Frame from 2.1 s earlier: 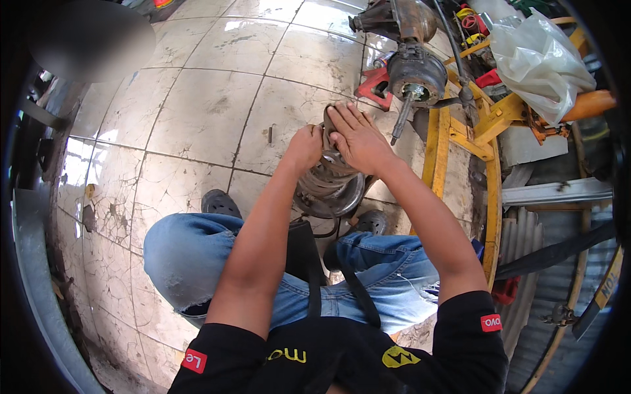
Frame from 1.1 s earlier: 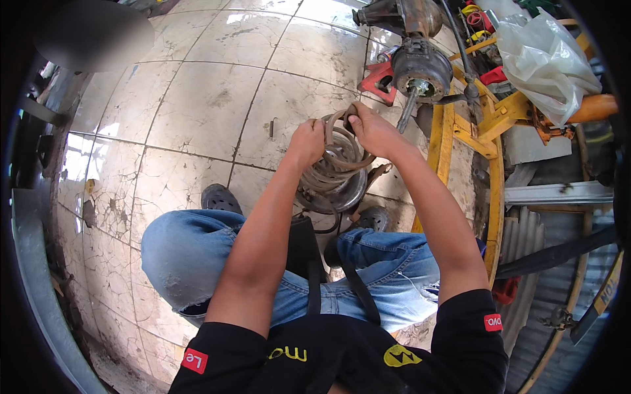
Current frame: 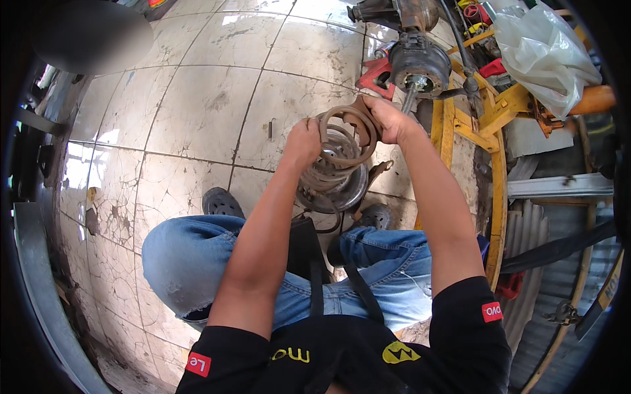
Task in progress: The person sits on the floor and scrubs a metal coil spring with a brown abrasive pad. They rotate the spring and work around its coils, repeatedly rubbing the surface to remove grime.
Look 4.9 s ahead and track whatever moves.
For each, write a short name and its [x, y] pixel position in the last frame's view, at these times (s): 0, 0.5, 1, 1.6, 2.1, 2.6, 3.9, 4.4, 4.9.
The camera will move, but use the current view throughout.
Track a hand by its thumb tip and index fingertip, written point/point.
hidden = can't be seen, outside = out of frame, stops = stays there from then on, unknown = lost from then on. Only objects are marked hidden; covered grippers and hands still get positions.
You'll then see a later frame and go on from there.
brown abrasive pad: [363, 118] [370, 134] [365, 149] [344, 118] [364, 147] [356, 124] [374, 130] [380, 143] [371, 140]
left hand: [315, 117]/[314, 122] [311, 114]/[314, 122] [308, 114]/[311, 122] [317, 121]/[321, 129] [312, 115]/[313, 121] [323, 124]/[324, 132] [320, 120]/[324, 127] [329, 117]/[331, 132] [320, 116]/[325, 130]
right hand: [362, 99]/[349, 110] [375, 106]/[355, 116] [373, 113]/[354, 125] [321, 83]/[324, 103] [382, 121]/[360, 129] [343, 80]/[341, 87] [407, 111]/[374, 112] [409, 130]/[385, 129] [392, 122]/[369, 125]

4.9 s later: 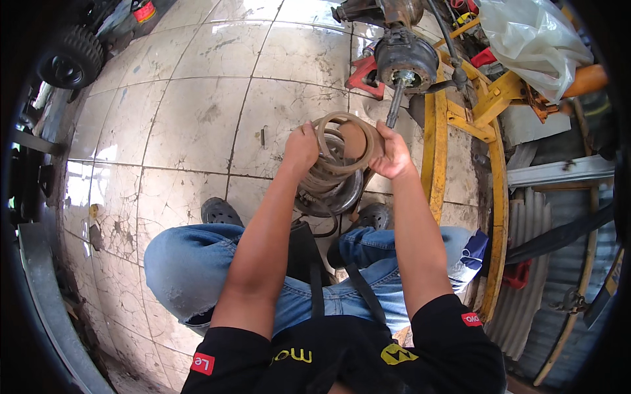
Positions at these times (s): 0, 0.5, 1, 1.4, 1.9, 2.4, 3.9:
metal coil spring: [335, 154] [333, 152] [336, 153] [333, 151] [323, 144] [323, 138] [330, 135]
brown abrasive pad: [360, 141] [363, 148] [359, 137] [361, 135] [341, 145] [355, 134] [364, 116]
left hand: [306, 121]/[313, 134] [307, 122]/[314, 136] [308, 122]/[311, 132] [306, 120]/[312, 132] [293, 115]/[303, 127] [286, 118]/[296, 127] [299, 114]/[301, 123]
right hand: [380, 120]/[357, 125] [385, 129]/[362, 131] [385, 123]/[362, 122] [387, 126]/[364, 121] [373, 133]/[348, 128] [376, 128]/[355, 119] [348, 148]/[349, 122]

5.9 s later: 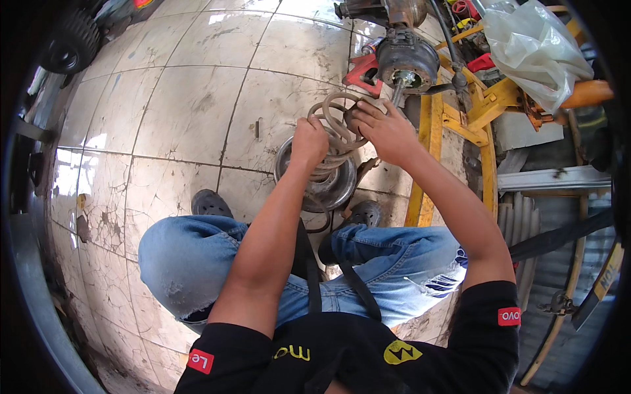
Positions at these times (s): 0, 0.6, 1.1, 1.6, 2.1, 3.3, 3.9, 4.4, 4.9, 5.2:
brown abrasive pad: [359, 116] [354, 136] [359, 135] [356, 140] [352, 147] [356, 132] [353, 142] [351, 151] [351, 150] [361, 138]
left hand: [314, 112]/[310, 124] [311, 114]/[309, 126] [314, 115]/[311, 126] [314, 115]/[311, 126] [312, 115]/[310, 126] [309, 114]/[308, 125] [305, 113]/[307, 125] [304, 113]/[304, 124] [305, 116]/[304, 123] [310, 126]/[314, 138]
right hand: [370, 131]/[362, 123] [364, 153]/[356, 142] [372, 146]/[364, 140] [366, 156]/[360, 146] [359, 163]/[352, 150] [357, 153]/[354, 123] [385, 148]/[388, 123] [381, 132]/[353, 130] [382, 136]/[349, 130] [389, 126]/[362, 121]

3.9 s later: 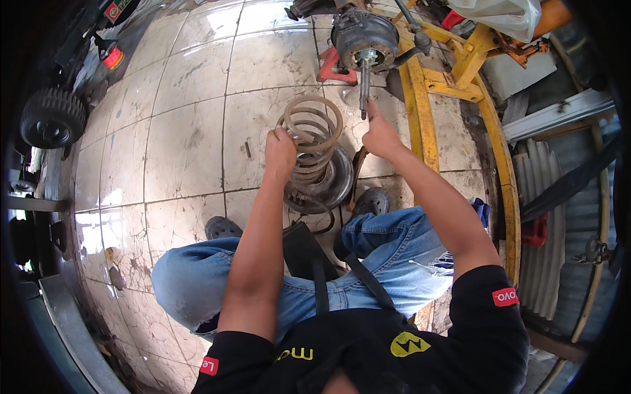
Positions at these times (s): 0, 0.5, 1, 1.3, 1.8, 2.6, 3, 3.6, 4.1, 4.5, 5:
brown abrasive pad: [331, 138] [331, 147] [330, 146] [338, 131] [336, 130] [346, 125] [341, 120] [350, 118] [342, 109] stops
left hand: [279, 124]/[286, 133] [278, 123]/[284, 133] [279, 126]/[284, 133] [287, 134]/[296, 144] [283, 131]/[291, 141] [280, 129]/[290, 136] [282, 125]/[291, 130] [286, 126]/[296, 132] [288, 126]/[300, 131] stops
right hand: [368, 133]/[365, 108] [356, 120]/[327, 126] [357, 123]/[324, 127] [361, 111]/[334, 114] [356, 108]/[333, 112] [354, 112]/[339, 116] [345, 141]/[342, 108] [356, 148]/[336, 123] [358, 130]/[335, 125] [361, 120]/[339, 117] [363, 127]/[338, 118]

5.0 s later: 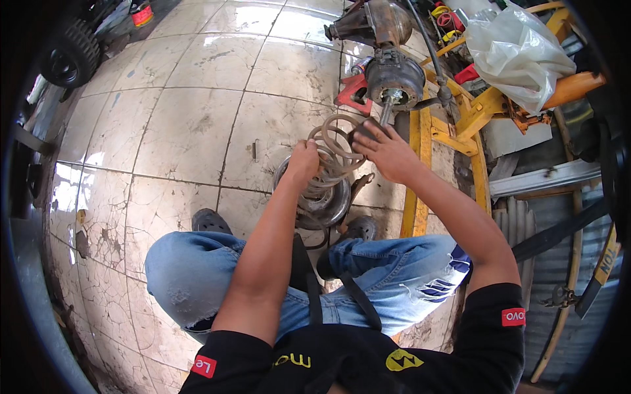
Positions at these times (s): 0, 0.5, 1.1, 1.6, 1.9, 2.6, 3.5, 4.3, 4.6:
metal coil spring: [334, 154] [334, 152] [335, 154] [334, 153] [329, 153] [334, 162] [330, 158] [325, 172] [326, 173]
brown abrasive pad: [365, 134] [361, 139] [361, 134] [365, 139] [358, 144] [366, 161] [353, 159] [345, 172] [347, 172]
left hand: [311, 140]/[318, 147] [311, 140]/[321, 149] [310, 138]/[320, 147] [309, 137]/[318, 147] [305, 136]/[313, 143] [310, 153]/[317, 155] [307, 148]/[313, 150] [309, 147]/[311, 157] [308, 151]/[306, 159]
right hand: [377, 157]/[356, 144] [376, 159]/[357, 153] [376, 154]/[358, 149] [379, 173]/[357, 148] [367, 177]/[356, 148] [388, 154]/[369, 147] [379, 148]/[355, 141] [374, 159]/[350, 158] [375, 158]/[352, 156]

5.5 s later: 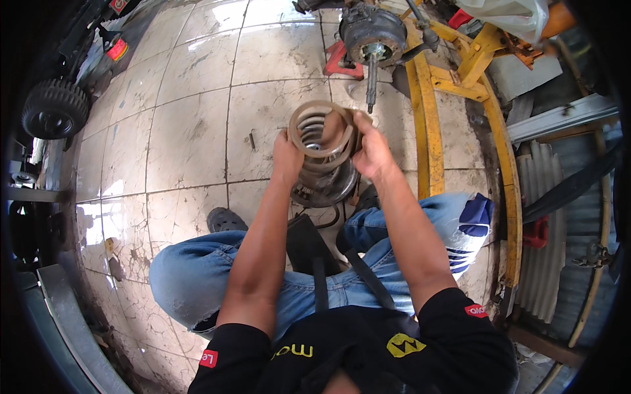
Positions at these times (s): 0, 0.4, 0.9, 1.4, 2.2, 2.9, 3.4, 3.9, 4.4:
metal coil spring: [319, 141] [311, 135] [307, 141] [309, 140] [307, 137] [315, 137] [324, 142] [325, 139] [321, 143]
brown abrasive pad: [340, 129] [330, 121] [323, 145] [339, 134] [347, 137] [320, 153] [321, 166] [316, 166] [327, 162]
left hand: [293, 126]/[298, 132] [283, 125]/[290, 129] [278, 127]/[286, 133] [282, 127]/[290, 132] [279, 125]/[287, 127] [290, 129]/[301, 130] [295, 132]/[303, 132] [293, 130]/[301, 134] [290, 128]/[299, 132]
right hand: [359, 112]/[343, 112] [350, 101]/[333, 103] [345, 120]/[324, 124] [359, 121]/[333, 121] [345, 144]/[339, 136] [327, 166]/[317, 152] [321, 181]/[317, 168] [325, 188]/[318, 164] [339, 183]/[325, 160]

